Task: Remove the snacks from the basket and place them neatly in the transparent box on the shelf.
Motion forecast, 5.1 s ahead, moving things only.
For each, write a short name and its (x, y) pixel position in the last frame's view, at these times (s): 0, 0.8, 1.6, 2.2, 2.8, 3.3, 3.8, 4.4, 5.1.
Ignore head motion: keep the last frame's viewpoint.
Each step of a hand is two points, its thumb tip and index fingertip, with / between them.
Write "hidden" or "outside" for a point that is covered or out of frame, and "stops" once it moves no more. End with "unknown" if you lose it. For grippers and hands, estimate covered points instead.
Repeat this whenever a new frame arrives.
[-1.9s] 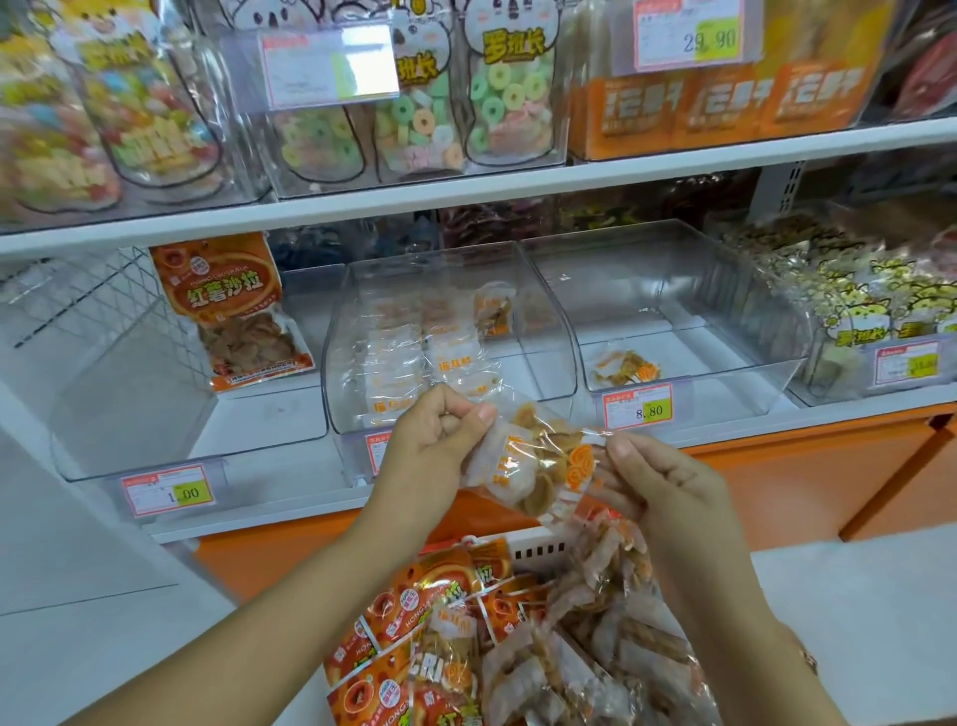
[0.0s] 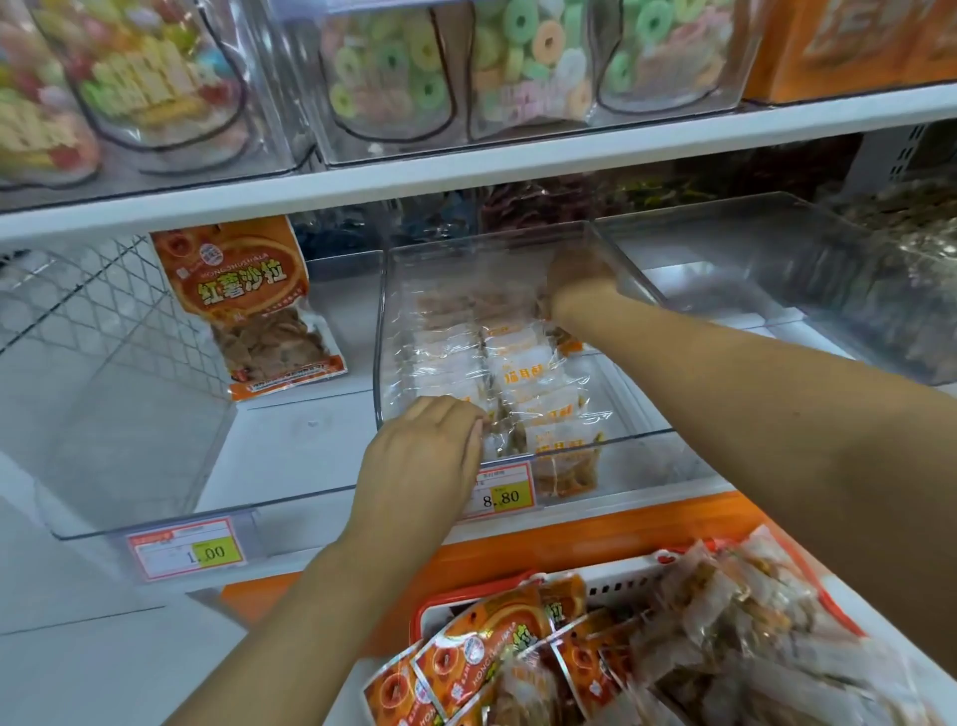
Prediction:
clear snack packet with orange print: hidden hidden (693, 621) (721, 629) (772, 613) (705, 447) (615, 305) (569, 335) (567, 343)
left hand: (473, 418)/(476, 435) (470, 418)/(469, 434) (563, 462)/(533, 476) (693, 546)/(664, 586) (716, 511)/(667, 521) (622, 447)/(580, 443) (552, 439)/(523, 477) (536, 440)/(510, 475) (540, 439)/(513, 473)
right hand: (556, 292)/(565, 285) (549, 307)/(573, 269) (732, 614)/(678, 565) (739, 547)/(766, 621) (822, 517)/(830, 598) (687, 444)/(755, 438) (618, 256)/(624, 252) (580, 327)/(575, 314) (560, 329)/(561, 338)

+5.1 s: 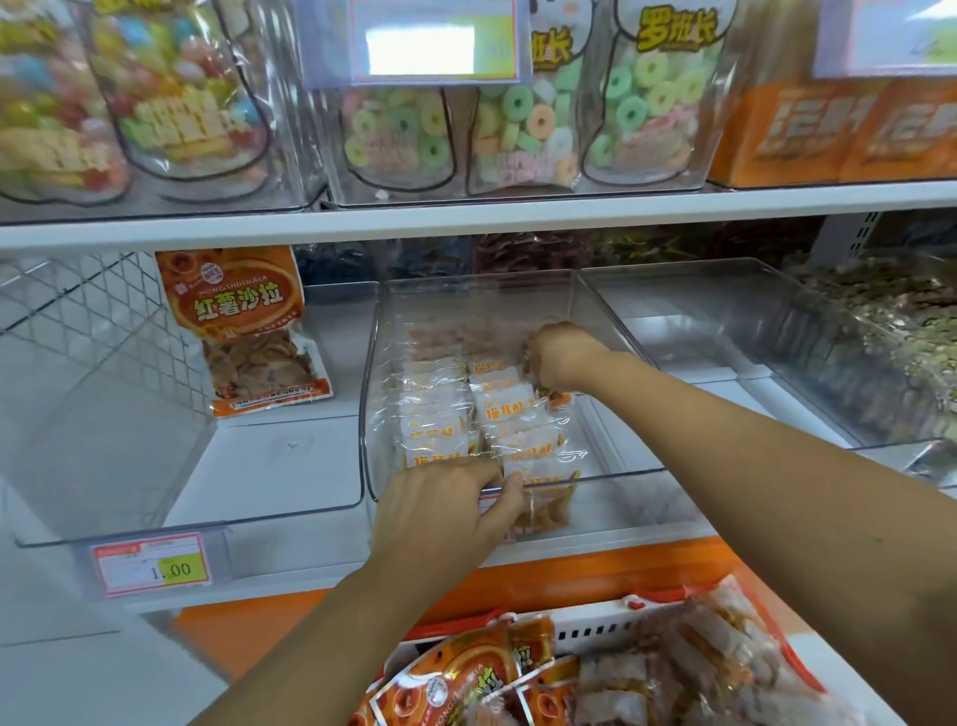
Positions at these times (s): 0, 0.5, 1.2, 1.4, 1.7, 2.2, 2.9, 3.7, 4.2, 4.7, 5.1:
clear snack packet with orange print: (549, 382) (548, 372) (580, 393) (580, 393) (580, 393) (580, 393) (580, 393) hidden hidden hidden hidden
clear snack packet with orange print: hidden hidden (678, 620) (680, 616) (663, 565) (621, 527) (597, 528) (553, 374) (550, 378) (554, 381) (547, 373)
left hand: (515, 472)/(488, 504) (516, 460)/(493, 493) (547, 493)/(524, 505) (554, 497)/(522, 517) (590, 565)/(582, 585) (675, 493)/(648, 519) (665, 467)/(619, 506) (541, 478)/(490, 496) (545, 489)/(477, 505) (542, 484)/(487, 498) (536, 484)/(512, 468)
right hand: (543, 368)/(543, 377) (558, 370)/(560, 376) (734, 657)/(678, 621) (729, 670)/(672, 635) (713, 582)/(711, 591) (782, 544)/(737, 590) (667, 607)/(632, 507) (566, 373)/(572, 368) (570, 378)/(561, 354) (565, 409)/(558, 409) (557, 374)/(588, 391)

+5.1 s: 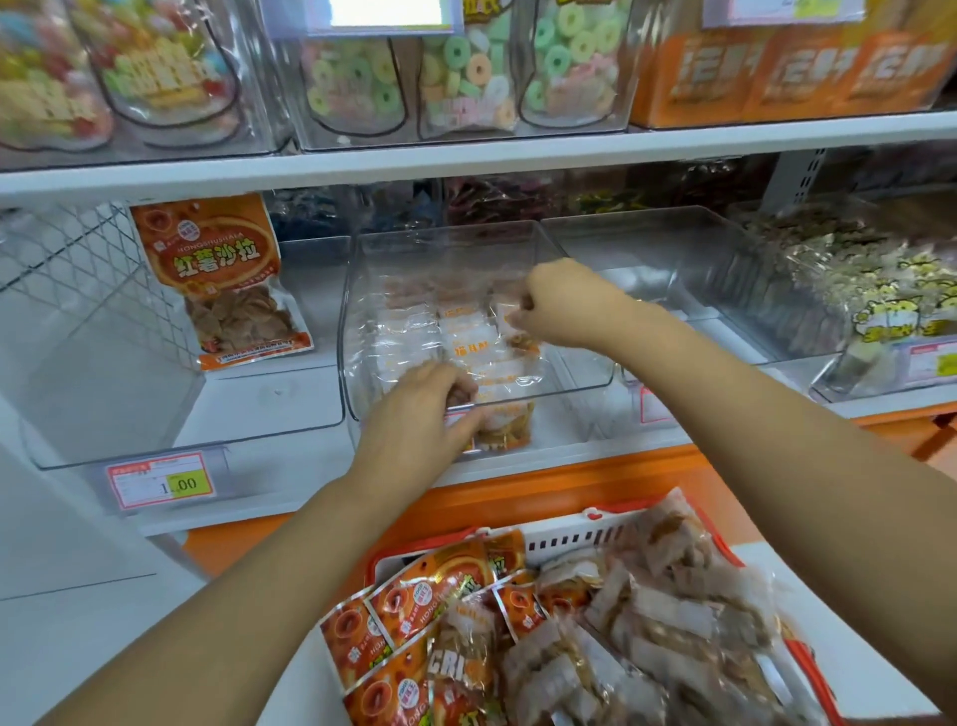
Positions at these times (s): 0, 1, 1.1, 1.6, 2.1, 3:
clear snack packet with orange print: (568, 578) (564, 555) (566, 546) (624, 483) (594, 476) (542, 320)
left hand: (496, 401)/(475, 390) (511, 440)/(495, 464) (508, 447)/(497, 475) (586, 402)/(553, 469) (613, 408)/(607, 407) (523, 383)/(499, 360)
right hand: (516, 311)/(541, 322) (601, 545)/(594, 547) (590, 525)/(605, 537) (706, 423)/(721, 504) (600, 488)/(590, 412) (551, 310)/(558, 312)

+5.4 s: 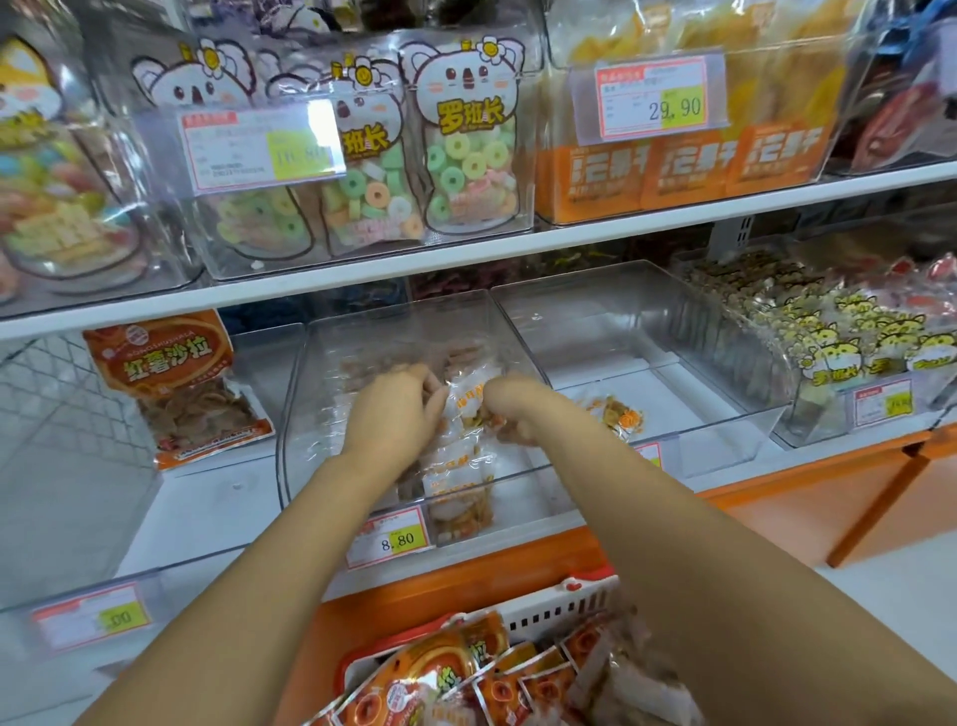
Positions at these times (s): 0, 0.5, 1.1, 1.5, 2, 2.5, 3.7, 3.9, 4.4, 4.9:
clear snack packet with orange print: hidden hidden (573, 636) (537, 540) (541, 505) (580, 476) (474, 384) (478, 399) (470, 403) (473, 410)
left hand: (441, 383)/(435, 396) (448, 564)/(436, 564) (490, 572)/(483, 642) (497, 492)/(523, 537) (486, 437)/(501, 495) (558, 502)/(545, 484) (437, 459)/(431, 453) (433, 455)/(426, 456) (427, 461)/(420, 471) (429, 459)/(426, 456)
right hand: (489, 411)/(482, 407) (577, 611)/(617, 609) (564, 661)/(558, 630) (576, 601)/(516, 557) (614, 442)/(575, 495) (648, 424)/(611, 460) (488, 375)/(474, 361) (462, 358)/(453, 360) (466, 400)/(442, 371) (453, 423)/(458, 401)

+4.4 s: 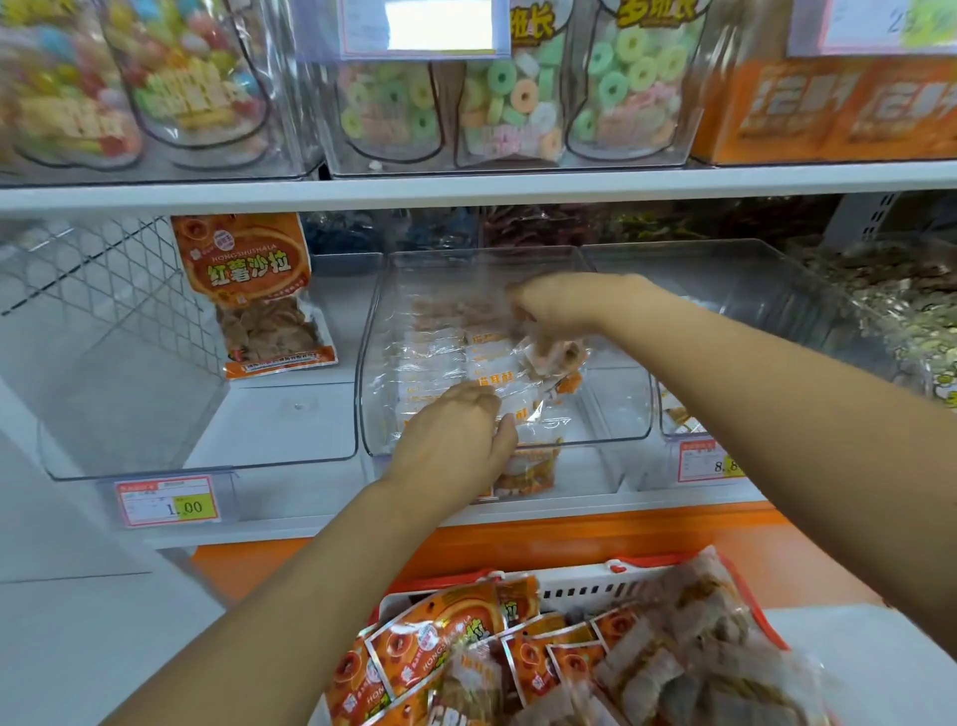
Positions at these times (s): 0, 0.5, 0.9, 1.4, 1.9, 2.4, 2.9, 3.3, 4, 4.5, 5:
clear snack packet with orange print: hidden hidden hidden hidden hidden hidden (634, 669) (619, 603) (680, 565) (665, 549) (660, 392)
left hand: (504, 408)/(491, 418) (507, 406)/(498, 404) (510, 407)/(504, 385) (511, 403)/(499, 402) (513, 402)/(508, 384) (551, 485)/(527, 497) (520, 517)/(511, 522) (581, 600)/(556, 559) (614, 483)/(624, 513) (658, 464)/(645, 493) (559, 370)/(567, 376)
right hand: (547, 354)/(524, 321) (527, 376)/(537, 354) (547, 377)/(548, 372) (577, 395)/(553, 356) (579, 390)/(549, 337) (589, 525)/(625, 529) (682, 668)/(653, 658) (665, 566)/(668, 586) (753, 503)/(768, 565) (720, 533)/(729, 545) (667, 409)/(682, 370)

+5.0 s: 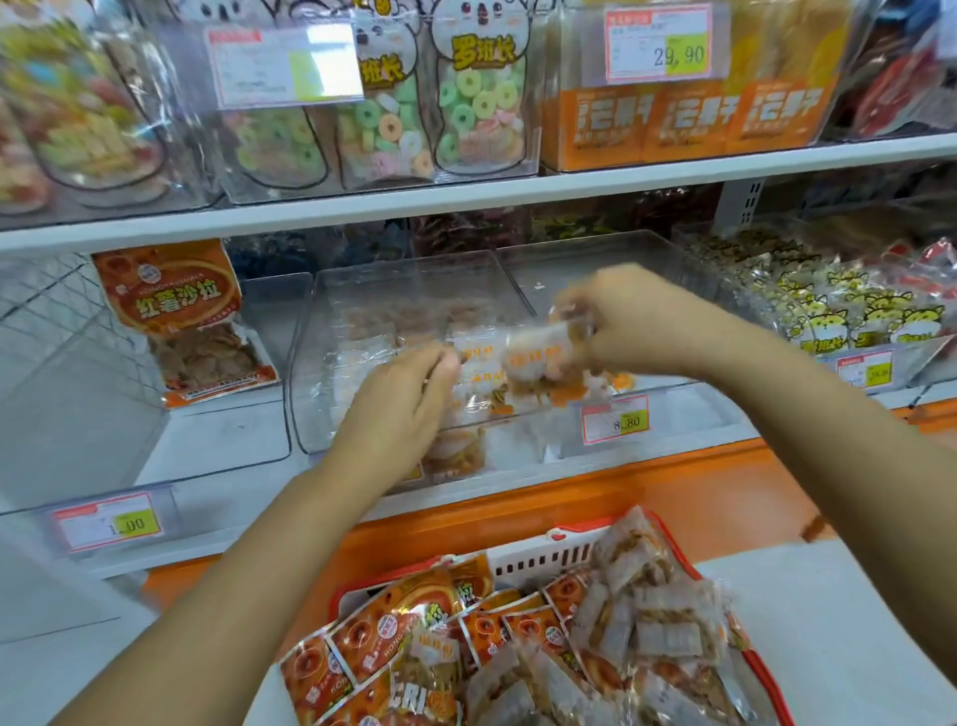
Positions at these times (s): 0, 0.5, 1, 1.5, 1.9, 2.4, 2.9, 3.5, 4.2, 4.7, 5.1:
clear snack packet with orange print: (544, 364) (489, 370) (476, 389) (476, 400) (480, 383) (482, 398) (482, 398) (482, 398) hidden hidden hidden
clear snack packet with orange print: (425, 680) (425, 680) (425, 680) (425, 680) (425, 680) (425, 680) (421, 680) (468, 536) (490, 350) (493, 395) (496, 420)
left hand: (453, 354)/(468, 361) (446, 404)/(428, 406) (437, 397)/(422, 401) (433, 401)/(415, 410) (415, 395)/(404, 412) (426, 474)/(393, 510) (353, 557)/(346, 555) (468, 573)/(455, 561) (434, 406)/(446, 399) (408, 395)/(408, 407) (422, 401)/(419, 409)
right hand: (546, 376)/(560, 344) (491, 366)/(504, 357) (504, 375)/(491, 363) (495, 436)/(490, 445) (481, 416)/(480, 425) (456, 571)/(483, 579) (415, 692)/(431, 629) (471, 540)/(491, 513) (493, 360)/(505, 331) (503, 406)/(476, 370) (500, 405)/(499, 399)

